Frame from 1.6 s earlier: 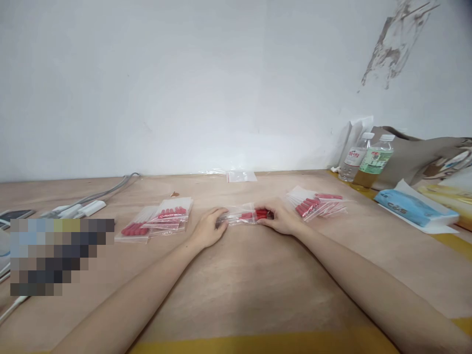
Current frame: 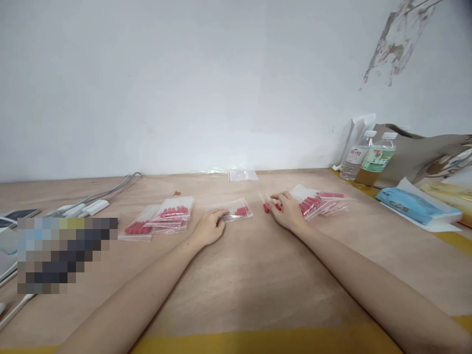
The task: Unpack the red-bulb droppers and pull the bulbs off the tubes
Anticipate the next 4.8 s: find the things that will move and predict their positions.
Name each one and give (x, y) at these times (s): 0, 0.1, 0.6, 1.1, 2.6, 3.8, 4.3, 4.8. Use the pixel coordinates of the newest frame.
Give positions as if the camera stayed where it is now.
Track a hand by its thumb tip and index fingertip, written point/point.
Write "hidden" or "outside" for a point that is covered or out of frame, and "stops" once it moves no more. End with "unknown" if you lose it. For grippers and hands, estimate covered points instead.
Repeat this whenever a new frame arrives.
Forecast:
clear zip bag: (235, 209) (236, 211) (236, 219) (238, 221) (235, 209) (216, 206) (198, 203) (198, 203)
clear zip bag: (176, 207) (176, 207) (176, 207) (176, 207) (176, 207) (176, 207) (174, 212) (150, 193)
bunch of red-bulb droppers: (239, 211) (240, 213) (245, 223) (252, 224) (267, 205) stops
left hand: (221, 220)/(230, 212) (221, 221)/(231, 213) (235, 226)/(240, 218) (236, 227)/(241, 216) (228, 218)/(227, 210) (206, 206)/(207, 202) (184, 225)/(186, 200) (137, 180)/(136, 189)
right hand: (270, 202)/(270, 198) (269, 204)/(267, 201) (251, 225)/(250, 217) (249, 233)/(253, 226) (267, 208)/(265, 207) (251, 227)/(247, 221) (251, 227)/(249, 225) (251, 227)/(249, 225)

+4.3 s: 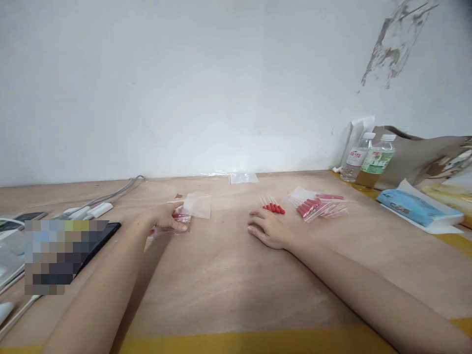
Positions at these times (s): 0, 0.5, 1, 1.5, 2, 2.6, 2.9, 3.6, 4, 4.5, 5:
clear zip bag: (176, 214) (153, 195) (236, 210) (238, 212) (238, 214) (234, 212) (235, 213) (239, 225) stops
left hand: (185, 227)/(188, 202) (140, 183)/(139, 192) (232, 220)/(240, 213) (243, 224)/(247, 225) (242, 228)/(242, 229) (240, 221)/(243, 226) (241, 224)/(242, 227) (238, 230)/(240, 216) (236, 234)/(242, 218) (236, 230)/(240, 218) (238, 229)/(242, 218)
right hand: (251, 229)/(249, 227) (251, 229)/(249, 227) (253, 224)/(248, 213) (253, 223)/(249, 223) (249, 225)/(247, 228) (244, 225)/(244, 225) (245, 226)/(245, 229) (256, 221)/(254, 222) (251, 230)/(249, 227) (248, 228)/(244, 223) (248, 230)/(248, 224)

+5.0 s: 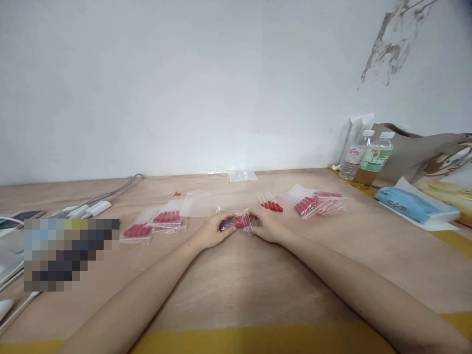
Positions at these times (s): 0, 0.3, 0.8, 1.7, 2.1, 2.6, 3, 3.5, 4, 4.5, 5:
bunch of red-bulb droppers: (244, 219) (245, 219) (251, 214) (255, 203) stops
bunch of red-bulb droppers: hidden hidden (237, 219) (233, 215) (234, 219) (236, 221) (235, 220) (238, 222) (242, 225) (246, 224) (258, 204)
left hand: (236, 228)/(239, 216) (237, 227)/(239, 216) (233, 226)/(235, 214) (230, 228)/(230, 213) (229, 222)/(231, 217) (234, 227)/(237, 218) (232, 228)/(235, 215) (232, 228)/(233, 213) (232, 229)/(230, 207) (232, 230)/(231, 209) (230, 229)/(230, 212)
right hand: (246, 228)/(246, 222) (247, 225)/(247, 223) (249, 213)/(248, 212) (252, 210)/(256, 212) (245, 216)/(243, 215) (239, 227)/(244, 224) (239, 228)/(240, 218) (241, 228)/(241, 220) (242, 219)/(244, 219) (249, 231)/(245, 225) (256, 205)/(256, 205)

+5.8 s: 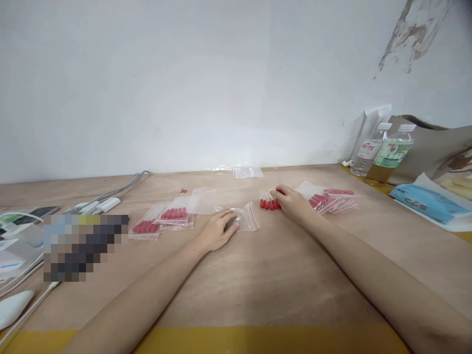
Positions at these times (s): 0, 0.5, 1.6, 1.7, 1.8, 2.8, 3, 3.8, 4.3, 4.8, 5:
clear zip bag: (243, 217) (242, 219) (203, 197) stops
clear zip bag: (176, 210) (176, 210) (177, 210) (177, 210) (175, 212) (244, 212) (242, 212) (240, 212) (238, 212) (245, 230) (244, 228)
left hand: (238, 224)/(240, 216) (232, 210)/(233, 207) (181, 204)/(175, 207) (182, 206)/(174, 210) (182, 207)/(174, 211) (241, 208)/(236, 201) (250, 231)/(251, 224) (244, 225)/(241, 225) (242, 218)/(243, 223) (240, 220)/(243, 214) (244, 235)/(248, 220)
right hand: (279, 197)/(270, 194) (266, 211)/(269, 195) (269, 203)/(267, 201) (269, 203)/(268, 202) (269, 203)/(268, 200) (254, 222)/(251, 224) (255, 221)/(252, 222) (251, 223)/(248, 224) (246, 223)/(245, 225) (261, 225)/(262, 231) (258, 220)/(256, 221)

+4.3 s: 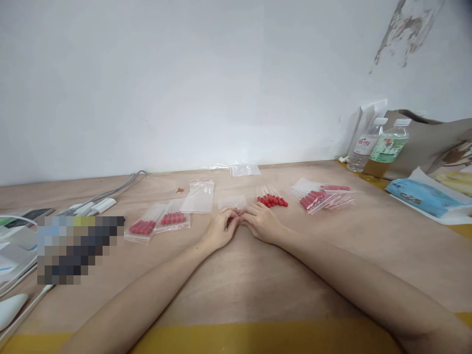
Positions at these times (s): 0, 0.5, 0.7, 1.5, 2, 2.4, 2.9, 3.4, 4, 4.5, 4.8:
clear zip bag: (233, 210) (240, 228) (239, 226) (238, 223) (238, 223) stops
bunch of red-bulb droppers: hidden hidden hidden (245, 219) (246, 218) (255, 207) (287, 184) (278, 196) stops
left hand: (238, 216)/(240, 221) (236, 218)/(240, 212) (240, 233)/(244, 218) (237, 232)/(238, 216) (237, 233)/(236, 216) (236, 230)/(235, 217) stops
right hand: (242, 221)/(242, 223) (257, 222)/(258, 229) (254, 218)/(252, 219) (247, 225)/(244, 222) (244, 227)/(243, 222) (252, 208)/(252, 208) (287, 184)/(282, 180) (277, 201)/(273, 194) (280, 194)/(278, 193) (278, 193)/(275, 190) (252, 221)/(250, 220)

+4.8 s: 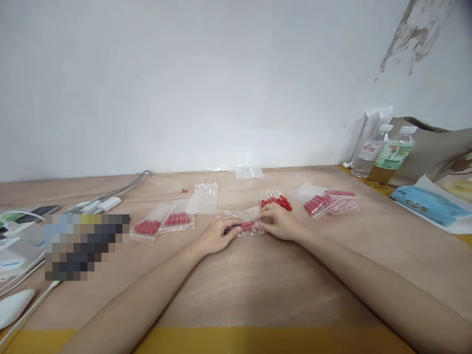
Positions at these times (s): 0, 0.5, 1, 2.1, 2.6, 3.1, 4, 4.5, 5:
clear zip bag: (245, 222) (244, 225) (248, 224) (233, 223) (226, 231) (207, 197) stops
clear zip bag of red-bulb droppers: (178, 215) (178, 215) (178, 215) (178, 215) (178, 215) (178, 215) (179, 213) (189, 249) (249, 223)
bunch of red-bulb droppers: (246, 226) (250, 226) (258, 220) (258, 200) stops
left hand: (241, 229)/(247, 224) (242, 234)/(247, 218) (242, 235)/(247, 217) (232, 218)/(232, 215) (223, 224)/(223, 216) (210, 195)/(209, 192) (185, 225)/(185, 225) (200, 272)/(193, 270) (252, 244)/(257, 223)
right hand: (257, 224)/(254, 223) (254, 228)/(256, 225) (258, 224)/(262, 221) (256, 209)/(254, 208) (258, 211)/(256, 212) (262, 215)/(259, 217) (263, 216)/(260, 218) (262, 217)/(258, 219) (259, 242)/(251, 224)

